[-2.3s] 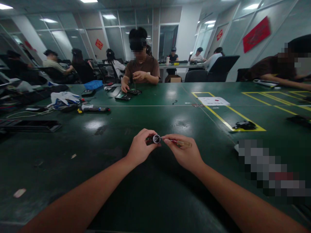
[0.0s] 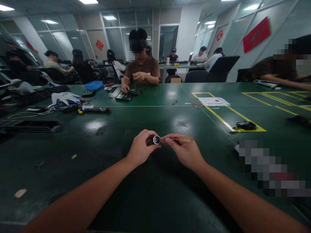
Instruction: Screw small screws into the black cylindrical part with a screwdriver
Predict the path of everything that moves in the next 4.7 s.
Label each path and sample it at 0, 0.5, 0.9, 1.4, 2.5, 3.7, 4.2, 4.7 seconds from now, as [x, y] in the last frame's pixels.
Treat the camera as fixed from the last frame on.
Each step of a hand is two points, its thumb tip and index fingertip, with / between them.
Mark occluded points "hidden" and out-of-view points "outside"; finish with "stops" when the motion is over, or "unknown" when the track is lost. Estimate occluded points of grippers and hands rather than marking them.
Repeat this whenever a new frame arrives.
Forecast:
left hand: [160, 146]/[158, 138] [160, 145]/[158, 137] [160, 144]/[158, 137] [160, 146]/[159, 135] [161, 147]/[162, 136] [161, 147]/[163, 137] stops

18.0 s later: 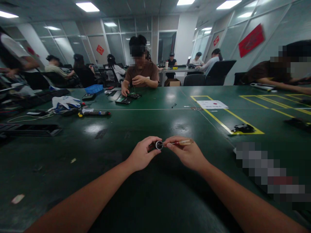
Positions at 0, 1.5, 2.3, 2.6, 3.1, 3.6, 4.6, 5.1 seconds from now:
black cylindrical part with silver rim: [156, 145] [157, 147] [156, 147] [156, 146] [154, 143] [149, 142] [149, 142] [140, 139]
small screwdriver with amber and red handle: [178, 143] [170, 144] [170, 143] [173, 142] [167, 144] [177, 139] [182, 141] [181, 143]
left hand: [160, 151]/[163, 140] [161, 152]/[165, 142] [159, 150]/[163, 142] [160, 150]/[164, 140] [155, 147]/[157, 139] [153, 147]/[154, 138] [152, 146]/[155, 139] [161, 153]/[161, 148]
right hand: [167, 144]/[163, 144] [164, 147]/[163, 151] [161, 145]/[161, 150] [162, 143]/[162, 147] [164, 150]/[165, 154] [177, 139]/[176, 143] [185, 141]/[178, 142] [183, 137]/[177, 135]

